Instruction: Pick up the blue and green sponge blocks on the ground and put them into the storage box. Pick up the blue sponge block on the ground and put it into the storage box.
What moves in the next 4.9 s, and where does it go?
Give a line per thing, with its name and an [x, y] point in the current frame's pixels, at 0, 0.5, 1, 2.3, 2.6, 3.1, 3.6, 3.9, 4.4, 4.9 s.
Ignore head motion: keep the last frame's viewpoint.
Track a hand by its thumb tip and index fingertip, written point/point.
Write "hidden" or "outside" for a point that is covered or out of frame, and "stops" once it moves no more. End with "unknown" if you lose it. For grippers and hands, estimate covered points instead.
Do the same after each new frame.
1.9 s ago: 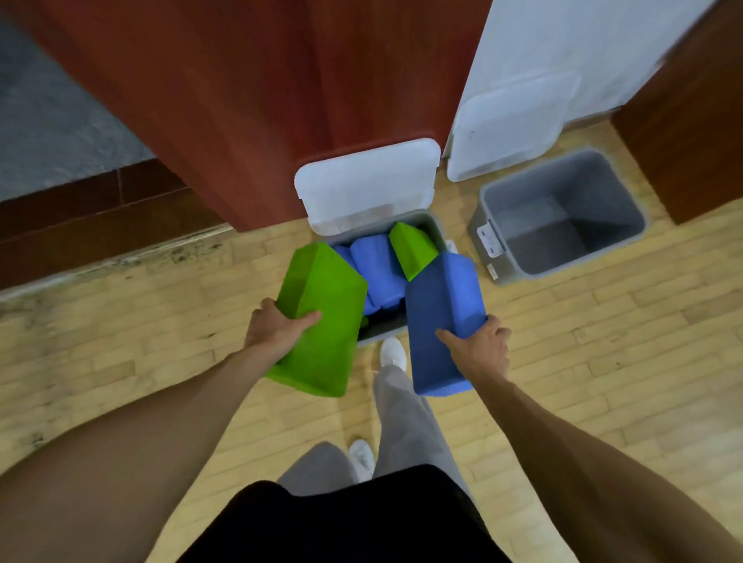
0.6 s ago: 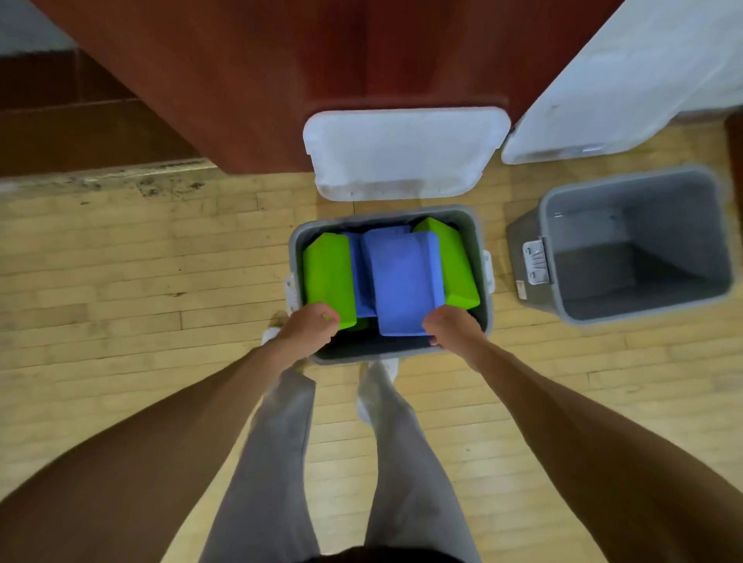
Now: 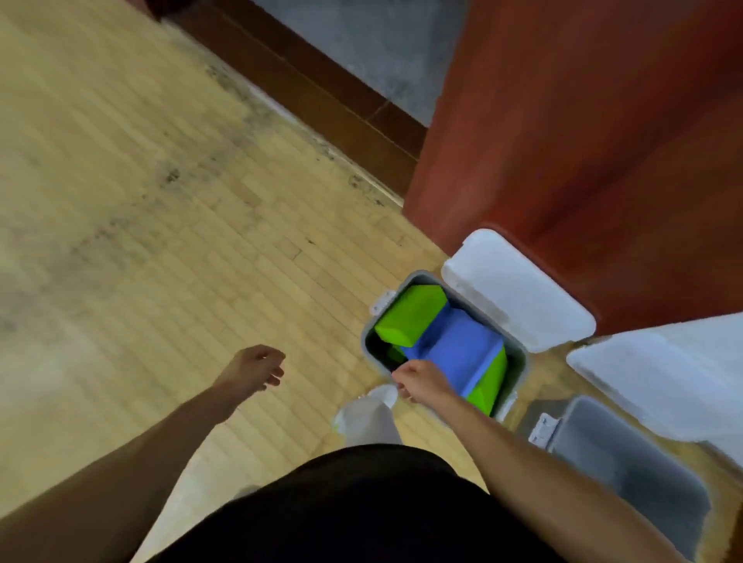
left hand: [280, 358]/[286, 363] outside outside outside outside outside outside outside outside outside
right hand: [397, 377]/[396, 385] [156, 513]/[153, 527] outside outside outside outside outside outside outside outside

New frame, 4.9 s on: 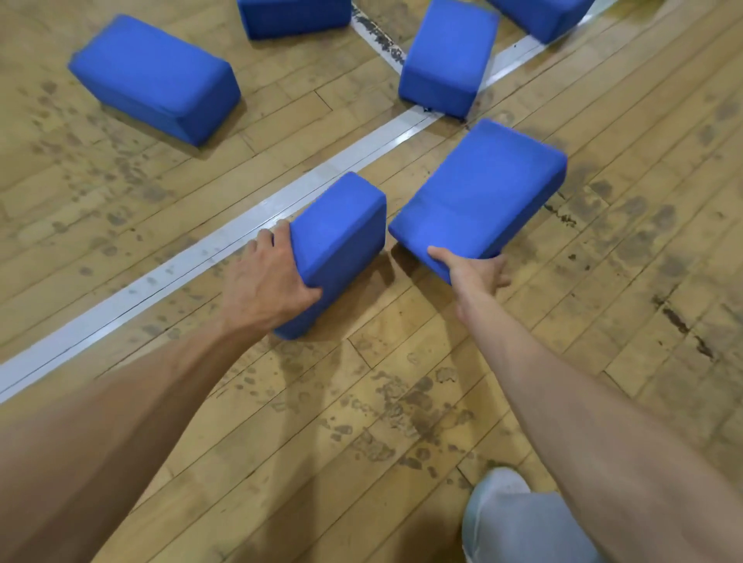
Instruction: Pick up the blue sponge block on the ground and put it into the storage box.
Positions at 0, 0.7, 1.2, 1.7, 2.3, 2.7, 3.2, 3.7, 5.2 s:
blue sponge block: [329, 250] outside hidden hidden hidden hidden hidden hidden hidden
blue sponge block: [479, 197] [222, 244] hidden hidden hidden hidden hidden hidden hidden
left hand: [322, 285]/[287, 226] outside unknown
right hand: [427, 243]/[483, 252] [130, 318]/[280, 159] unknown

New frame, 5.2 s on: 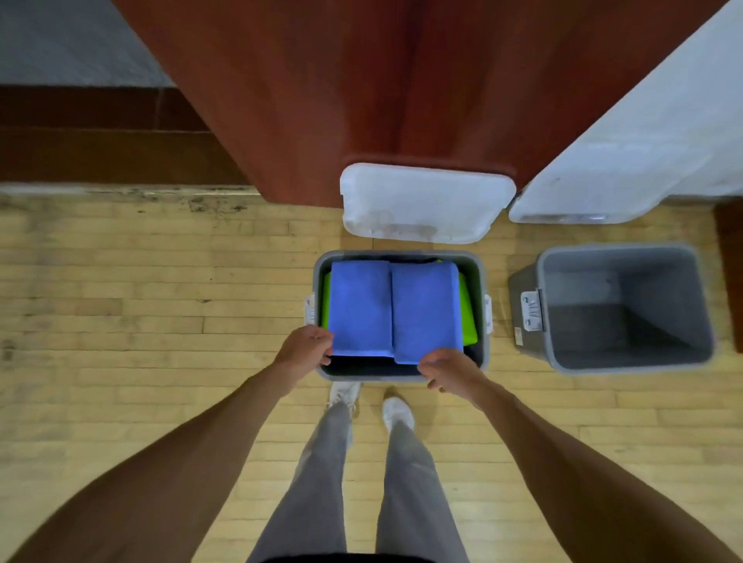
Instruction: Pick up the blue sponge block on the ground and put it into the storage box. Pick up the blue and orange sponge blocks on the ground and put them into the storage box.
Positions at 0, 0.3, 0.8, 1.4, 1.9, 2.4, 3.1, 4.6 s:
left hand: [328, 341]/[333, 341] [285, 429]/[293, 425] outside outside outside outside outside outside
right hand: [424, 372]/[426, 376] [430, 387]/[433, 396] [313, 556]/outside outside outside outside outside outside

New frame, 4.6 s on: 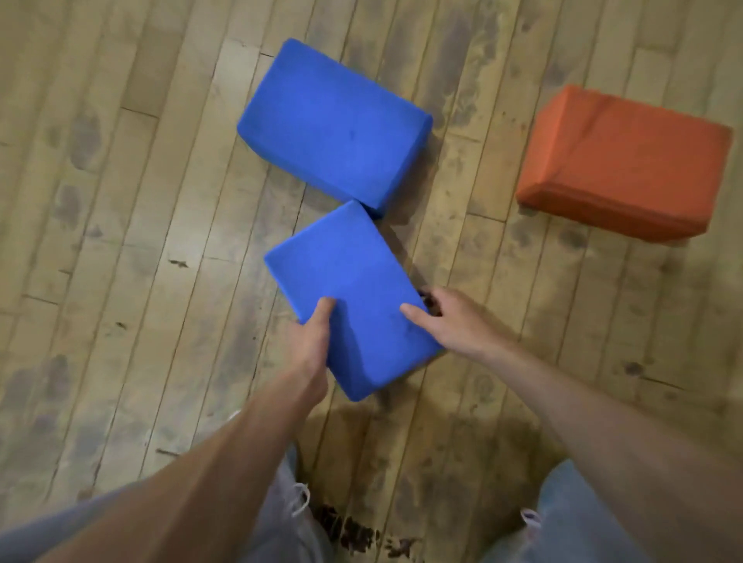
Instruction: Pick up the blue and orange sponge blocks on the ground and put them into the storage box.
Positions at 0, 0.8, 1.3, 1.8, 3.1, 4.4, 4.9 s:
blue sponge block: [354, 298] [462, 203] [469, 182] [465, 182] hidden hidden hidden
orange sponge block: [625, 164] [625, 164] [625, 164] [625, 125] hidden hidden hidden
left hand: [337, 304]/[334, 308] [487, 232]/[425, 176] [483, 197]/[446, 143] [482, 197]/[445, 142] unknown
right hand: [400, 309]/[412, 299] [548, 257]/[526, 260] [585, 136]/[546, 185] [593, 186]/[691, 183] unknown

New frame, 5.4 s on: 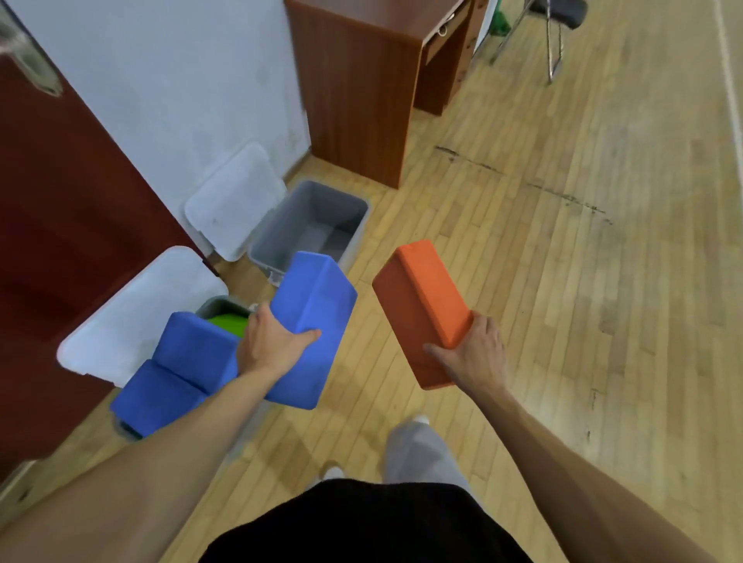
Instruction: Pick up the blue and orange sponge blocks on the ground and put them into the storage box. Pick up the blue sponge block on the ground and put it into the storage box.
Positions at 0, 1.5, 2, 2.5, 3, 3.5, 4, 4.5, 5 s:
blue sponge block: [309, 327] [292, 239] [301, 273] [301, 273] [301, 273] hidden hidden hidden hidden
orange sponge block: [424, 313] [315, 204] [311, 253] [311, 253] [311, 253] hidden hidden hidden hidden
left hand: [321, 330]/[279, 311] [292, 222]/[279, 240] [297, 257]/[297, 259] [301, 190]/[304, 192] [399, 291]/[393, 291] [609, 496]/[595, 488] outside outside outside
right hand: [425, 345]/[469, 314] [318, 206]/[329, 194] [326, 234]/[326, 235] [332, 167]/[332, 173] [360, 220]/[364, 222] [420, 415]/[418, 415] outside outside outside

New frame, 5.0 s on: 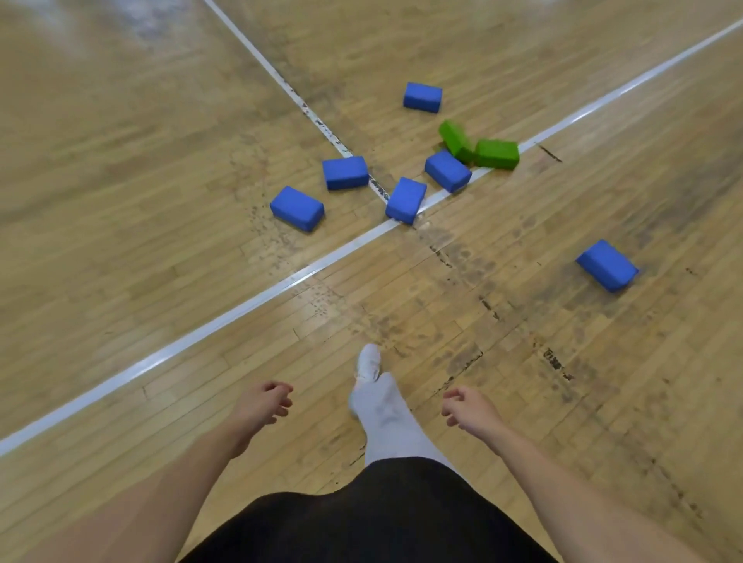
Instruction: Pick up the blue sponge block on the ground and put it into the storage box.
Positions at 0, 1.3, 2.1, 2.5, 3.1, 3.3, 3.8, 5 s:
blue sponge block: [297, 208] [297, 208] [300, 196] [302, 178] [306, 178] [306, 176] [255, 84] outside
blue sponge block: [346, 173] [346, 173] [346, 173] [346, 173] [343, 178] [354, 176] [315, 77] outside
left hand: [282, 385]/[292, 391] [266, 117]/[270, 123] [299, 194]/[284, 193] [307, 183]/[289, 177] [313, 182]/[295, 179] [311, 176]/[293, 173] [261, 73]/[232, 76] outside
right hand: [445, 406]/[443, 403] [315, 122]/[314, 124] [312, 204]/[316, 209] [339, 172]/[339, 185] [341, 179]/[353, 186] [348, 175]/[365, 180] [321, 73]/[336, 64] [141, 547]/[40, 562]

